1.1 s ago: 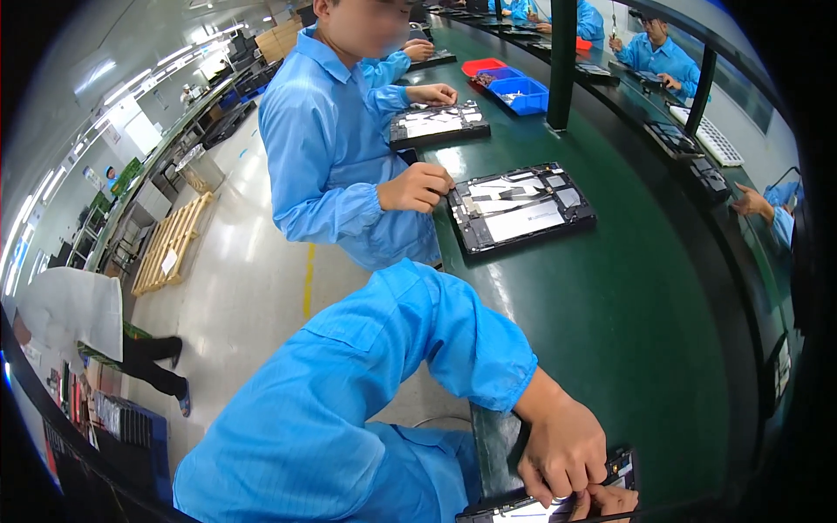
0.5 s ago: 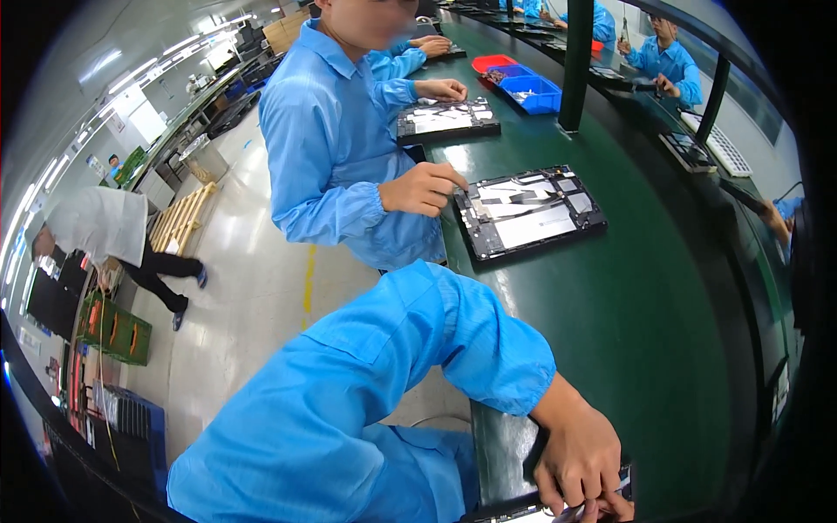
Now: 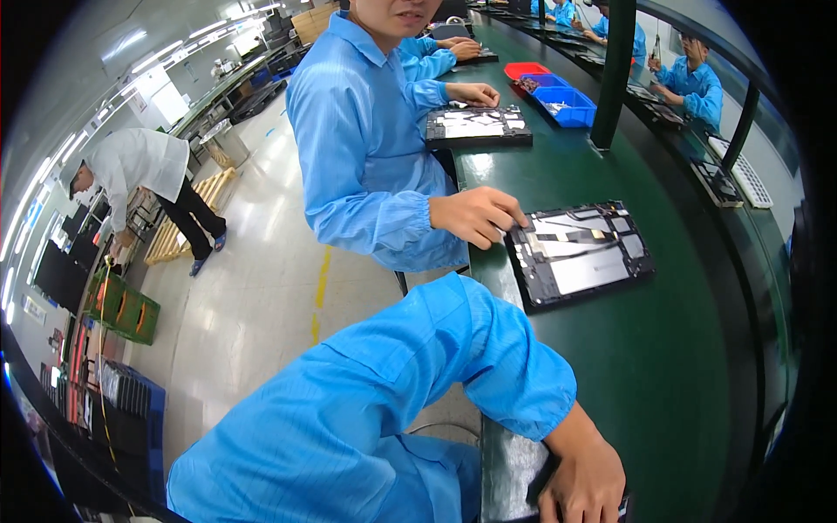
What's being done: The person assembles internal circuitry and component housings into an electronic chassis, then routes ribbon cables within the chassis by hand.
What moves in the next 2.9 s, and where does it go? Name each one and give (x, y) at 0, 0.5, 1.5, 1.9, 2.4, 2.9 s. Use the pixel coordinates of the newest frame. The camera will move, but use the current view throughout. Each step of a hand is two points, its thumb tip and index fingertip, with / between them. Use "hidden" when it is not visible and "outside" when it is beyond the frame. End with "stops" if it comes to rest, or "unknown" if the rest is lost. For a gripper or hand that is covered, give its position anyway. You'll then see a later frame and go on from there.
left hand: outside outside/(558, 498) (499, 508)/(527, 473) (481, 509)/(517, 477) (509, 510)/(536, 477) (519, 501)/(554, 479)
right hand: outside/(605, 522) (582, 516)/(592, 512) (574, 496)/(583, 495) stops

